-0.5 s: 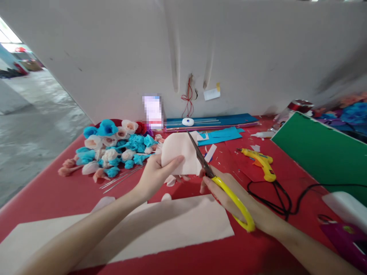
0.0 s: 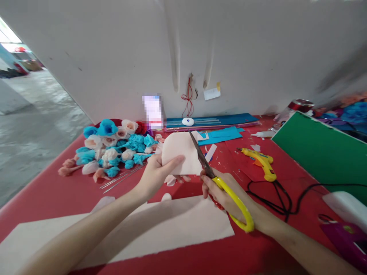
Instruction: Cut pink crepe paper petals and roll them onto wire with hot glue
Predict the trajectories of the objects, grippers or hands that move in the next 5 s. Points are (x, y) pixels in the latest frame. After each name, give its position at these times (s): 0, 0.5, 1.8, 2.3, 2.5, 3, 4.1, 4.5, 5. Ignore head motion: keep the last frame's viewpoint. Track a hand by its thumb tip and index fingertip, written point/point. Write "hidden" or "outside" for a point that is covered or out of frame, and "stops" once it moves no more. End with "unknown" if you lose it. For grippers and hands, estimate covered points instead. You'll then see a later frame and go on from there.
yellow-handled scissors: (217, 180) hidden (216, 180) (218, 176) (220, 176) (220, 174) (218, 174) (220, 173) (224, 167)
pale pink crepe paper petal stack: (181, 154) (182, 154) (177, 149) (180, 153) (181, 152) (179, 149) (179, 149) (179, 150) (174, 144)
left hand: (184, 158)/(185, 173) (185, 159)/(187, 172) (179, 152)/(179, 162) (183, 157)/(180, 170) (183, 156)/(179, 170) (179, 153)/(173, 166) (176, 153)/(152, 166) (175, 154)/(151, 167) (170, 148)/(148, 160)

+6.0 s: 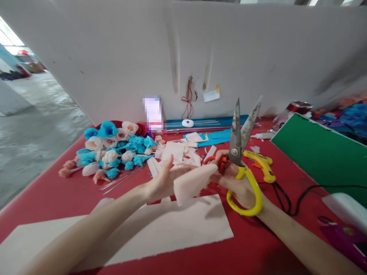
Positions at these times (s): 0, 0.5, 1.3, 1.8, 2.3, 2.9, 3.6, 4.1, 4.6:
yellow-handled scissors: (238, 164) (244, 160) (237, 168) (228, 180) (227, 181) (223, 182) (226, 181) (223, 179) (222, 182)
pale pink crepe paper petal stack: (193, 183) (210, 191) (191, 169) (184, 162) (185, 162) (185, 164) (182, 157) (179, 150) (179, 157)
left hand: (180, 164)/(204, 185) (201, 187)/(192, 187) (194, 176)/(190, 191) (189, 170)/(186, 188) (190, 171)/(188, 187) (193, 175)/(192, 188) (184, 166)/(183, 183) (178, 158)/(179, 171) (177, 161)/(174, 167)
right hand: (211, 177)/(217, 163) (220, 163)/(224, 157) (215, 171)/(209, 164) (211, 175)/(208, 179) (209, 177)/(209, 183) (208, 177)/(209, 186) (208, 176)/(208, 183) (207, 177)/(210, 193) (207, 177)/(201, 182)

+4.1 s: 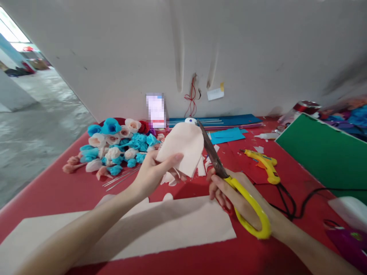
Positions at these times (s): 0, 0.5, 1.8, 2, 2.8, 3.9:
yellow-handled scissors: (227, 180) (227, 182) (224, 182) (225, 185) (225, 183) (248, 164)
pale pink crepe paper petal stack: (182, 148) (183, 156) (180, 148) (180, 147) (179, 153) (195, 176)
left hand: (182, 156)/(182, 170) (181, 160)/(177, 166) (174, 149)/(171, 162) (173, 149)/(170, 160) (171, 154)/(166, 159) unknown
right hand: (211, 176)/(213, 193) (211, 177)/(204, 182) (212, 180)/(209, 201) (210, 180)/(202, 188) (208, 176)/(209, 186) (218, 173)/(225, 160)

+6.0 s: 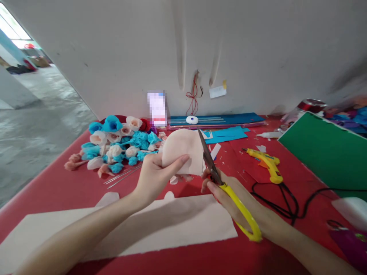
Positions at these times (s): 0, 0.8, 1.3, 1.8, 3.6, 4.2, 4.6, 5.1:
yellow-handled scissors: (222, 186) (223, 186) (224, 187) hidden hidden (226, 184) (228, 179) (244, 172)
pale pink crepe paper petal stack: (183, 151) (187, 157) (185, 155) (183, 153) (185, 152) (182, 147) (180, 146) (198, 167)
left hand: (187, 158)/(185, 173) (190, 162)/(189, 180) (188, 160)/(186, 175) (186, 159)/(182, 172) (186, 158)/(181, 173) (183, 151)/(179, 159) (181, 151)/(178, 156) (201, 175)/(184, 192)

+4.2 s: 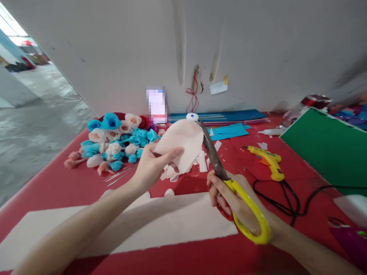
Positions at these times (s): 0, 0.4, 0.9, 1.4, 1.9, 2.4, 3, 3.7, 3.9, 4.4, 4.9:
yellow-handled scissors: (227, 182) (229, 176) (245, 170) (232, 179) (221, 187) (222, 187) (223, 187) (221, 184) (221, 184) (222, 184) (225, 175)
pale pink crepe paper petal stack: (181, 144) (179, 143) (198, 164) (174, 141) (176, 142) (177, 144) (176, 143) (180, 146) (183, 149) stops
left hand: (183, 149)/(178, 157) (180, 148)/(177, 154) (201, 172)/(184, 190) (183, 150)/(179, 159) (183, 149)/(181, 157) (185, 152)/(184, 160) (184, 151)/(183, 155) (187, 153)/(183, 164) (189, 156)/(184, 170) stops
right hand: (211, 178)/(209, 191) (214, 172)/(211, 183) (215, 175)/(222, 162) unknown

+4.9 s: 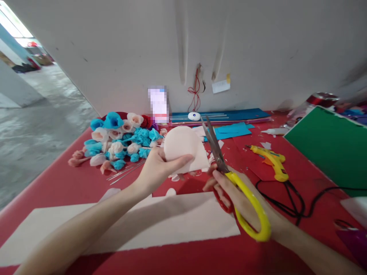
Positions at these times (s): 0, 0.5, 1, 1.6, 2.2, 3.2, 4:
yellow-handled scissors: (227, 175) (239, 166) (249, 170) (254, 170) (253, 169) (225, 194) (224, 192)
pale pink crepe paper petal stack: (185, 149) (199, 194) (202, 182) (202, 184) (202, 183) (182, 154) (184, 155)
left hand: (192, 157)/(186, 171) (193, 175)/(208, 173) (201, 176)/(202, 180) (208, 182)/(203, 187) (209, 180)/(205, 182) (187, 151)/(187, 150) (189, 151)/(189, 150)
right hand: (211, 170)/(212, 184) (214, 174)/(217, 172) (219, 177)/(225, 163) (220, 175)/(229, 163) (220, 173)/(229, 162) (210, 183)/(206, 189) (209, 184)/(207, 191)

